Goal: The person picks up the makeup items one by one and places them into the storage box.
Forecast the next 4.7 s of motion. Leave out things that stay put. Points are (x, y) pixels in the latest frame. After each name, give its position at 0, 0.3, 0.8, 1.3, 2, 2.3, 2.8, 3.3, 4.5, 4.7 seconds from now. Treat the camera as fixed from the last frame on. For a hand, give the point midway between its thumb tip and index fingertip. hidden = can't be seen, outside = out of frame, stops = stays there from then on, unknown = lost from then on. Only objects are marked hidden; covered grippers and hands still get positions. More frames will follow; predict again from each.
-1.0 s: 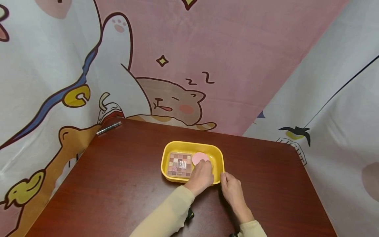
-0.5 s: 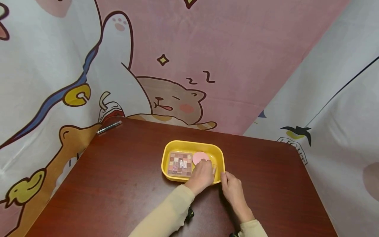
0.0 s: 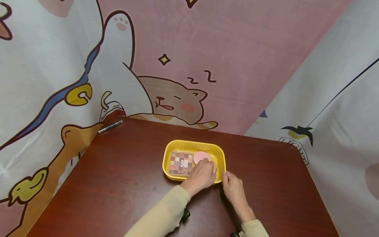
left hand: (217, 171) (216, 172) (215, 171) (209, 168) (199, 164) (193, 160) (182, 156) (171, 152) (145, 142) (142, 141)

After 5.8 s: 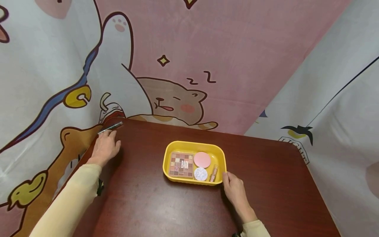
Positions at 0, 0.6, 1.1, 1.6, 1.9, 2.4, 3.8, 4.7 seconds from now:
dark makeup pencil with silver cap: (110, 128) (110, 128) (110, 128) (110, 128) (110, 128) (112, 127) (110, 131) (116, 137)
left hand: (120, 136) (116, 134) (114, 132) (113, 134) (113, 134) (112, 134) (110, 139) (114, 144)

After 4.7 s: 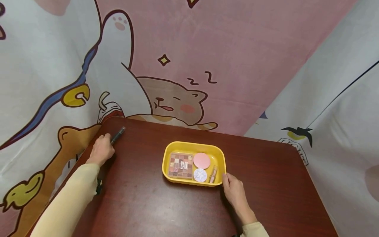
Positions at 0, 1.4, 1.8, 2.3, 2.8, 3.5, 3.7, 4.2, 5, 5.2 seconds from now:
dark makeup pencil with silver cap: (115, 138) (138, 138) (144, 139) (152, 140) (160, 141) (172, 145) (175, 146) (180, 150) (183, 153) (183, 153)
left hand: (113, 144) (133, 144) (138, 145) (146, 145) (154, 145) (166, 147) (169, 149) (175, 152) (179, 155) (179, 155)

